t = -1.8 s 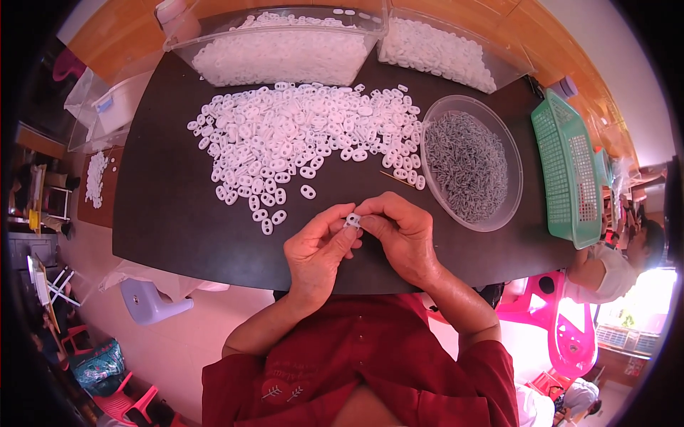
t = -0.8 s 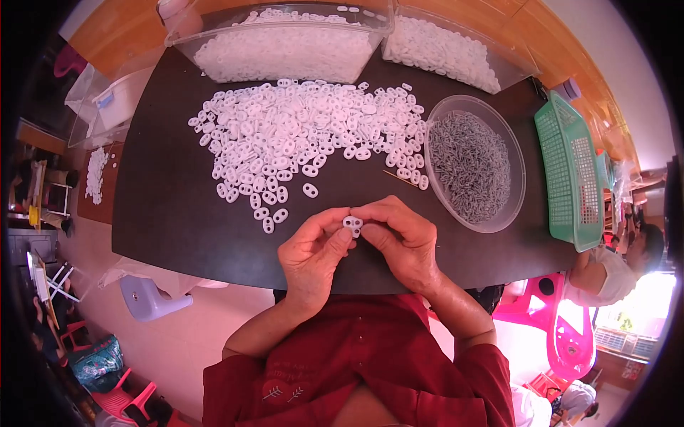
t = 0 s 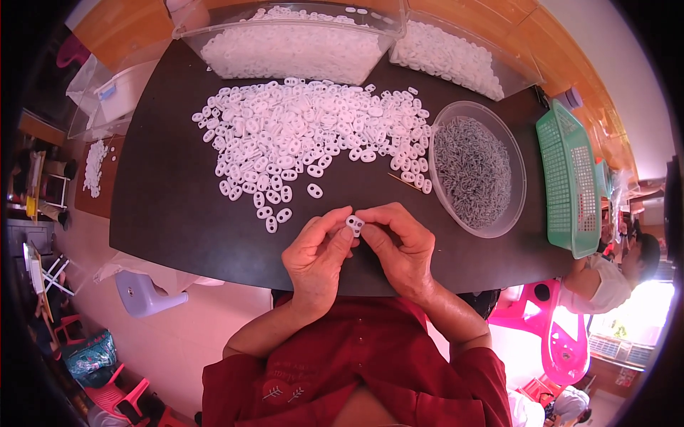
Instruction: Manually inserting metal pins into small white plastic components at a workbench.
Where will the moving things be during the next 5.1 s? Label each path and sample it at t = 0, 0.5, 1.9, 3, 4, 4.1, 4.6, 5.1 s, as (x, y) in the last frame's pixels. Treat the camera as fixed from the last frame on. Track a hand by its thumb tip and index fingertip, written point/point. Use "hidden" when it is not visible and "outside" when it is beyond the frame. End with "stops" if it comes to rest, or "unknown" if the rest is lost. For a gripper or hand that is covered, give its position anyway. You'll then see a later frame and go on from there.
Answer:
white two-hole plastic clasp assembly: (355, 224) (356, 225) (352, 231) (347, 238) (352, 246) (353, 246) (357, 243) (495, 118)
left hand: (347, 229)/(348, 210) (346, 230)/(348, 212) (346, 240)/(348, 214) (341, 245)/(342, 221) (344, 252)/(343, 230) (344, 252)/(345, 232) (347, 247)/(349, 228) (329, 231)/(326, 205)
right hand: (365, 230)/(361, 214) (359, 236)/(363, 213) (353, 242)/(361, 219) (346, 251)/(357, 224) (345, 251)/(360, 232) (345, 252)/(360, 233) (351, 247)/(364, 232) (501, 126)/(505, 119)

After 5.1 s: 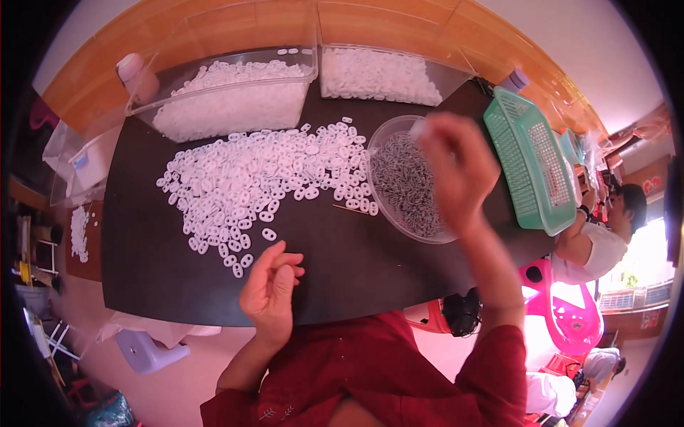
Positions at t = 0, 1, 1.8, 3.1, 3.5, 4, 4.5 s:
left hand: (287, 267)/(281, 244) (276, 207)/(293, 187) (294, 235)/(298, 230) (317, 258)/(330, 249) (316, 263)/(324, 252) (334, 275)/(330, 272) (336, 272)/(334, 268)
right hand: (427, 135)/(429, 127) (417, 112)/(407, 100) (404, 207)/(395, 196) (392, 206)/(393, 200) (406, 194)/(399, 191) (397, 206)/(399, 203) (395, 203)/(398, 205)

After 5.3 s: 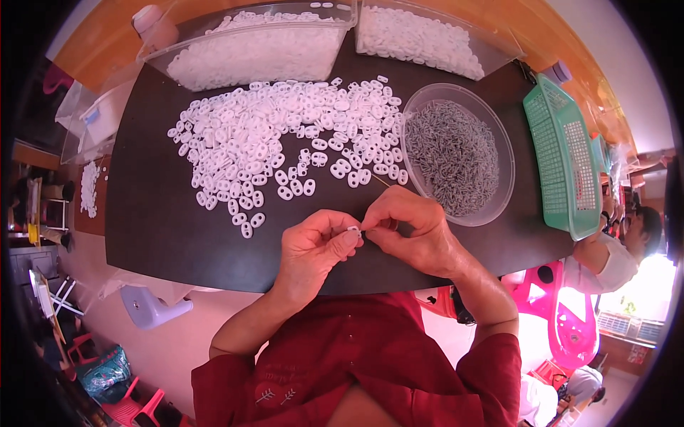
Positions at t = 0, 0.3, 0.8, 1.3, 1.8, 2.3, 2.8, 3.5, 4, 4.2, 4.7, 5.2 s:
white oval plastic piece: (354, 231) (352, 231) (351, 231) (349, 230) (339, 226) (308, 229) (296, 222) (316, 218) (325, 219) (324, 219) (333, 227) (334, 229)
small metal spring pin: (362, 231) (361, 232) (359, 232) (358, 231) (347, 225) (318, 227) (304, 219) (324, 215) (333, 216) (333, 217) (342, 222) (342, 223)
white oval plastic piece: (309, 187) (309, 187) (309, 187) (309, 187) (309, 187) (309, 187) (324, 199) (340, 219) (347, 216) stops
left hand: (354, 232)/(355, 227) (354, 234)/(355, 229) (352, 235)/(354, 231) (351, 234)/(352, 231) (342, 229)/(344, 225) (309, 229)/(313, 225) (292, 223)/(297, 219) (313, 220)/(318, 217) (320, 218)/(326, 217) (319, 220)/(324, 217) (332, 229)/(332, 220) (333, 230)/(334, 222)
right hand: (374, 232)/(371, 226) (372, 235)/(369, 229) (370, 235)/(367, 228) (367, 235)/(363, 228) (352, 231)/(352, 222) (337, 192)/(330, 179) (333, 203)/(337, 195) (346, 227)/(341, 209) (349, 216)/(343, 208) (352, 217)/(343, 206) (357, 215)/(349, 200) (355, 216)/(348, 202)

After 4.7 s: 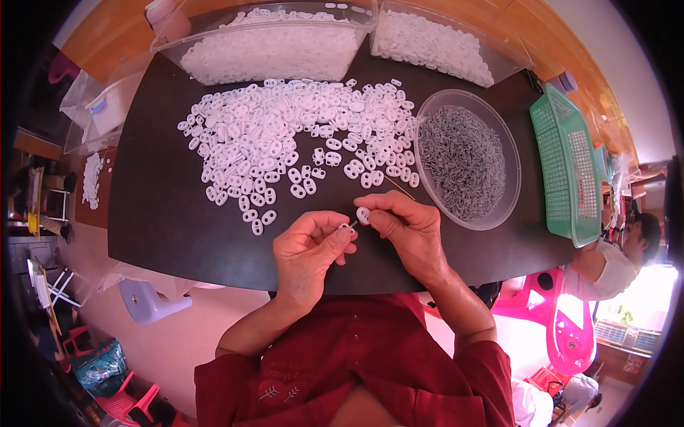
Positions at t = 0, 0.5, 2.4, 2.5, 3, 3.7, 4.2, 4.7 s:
white oval plastic piece: (363, 216) (359, 217) (353, 219) (352, 220) (350, 221) (348, 224) stops
right hand: (370, 216)/(362, 202) (367, 217)/(360, 203) (356, 233)/(356, 209) (356, 233)/(356, 209) (353, 234)/(354, 207) (352, 235)/(353, 211) (348, 240)/(353, 218) (345, 237)/(349, 216)

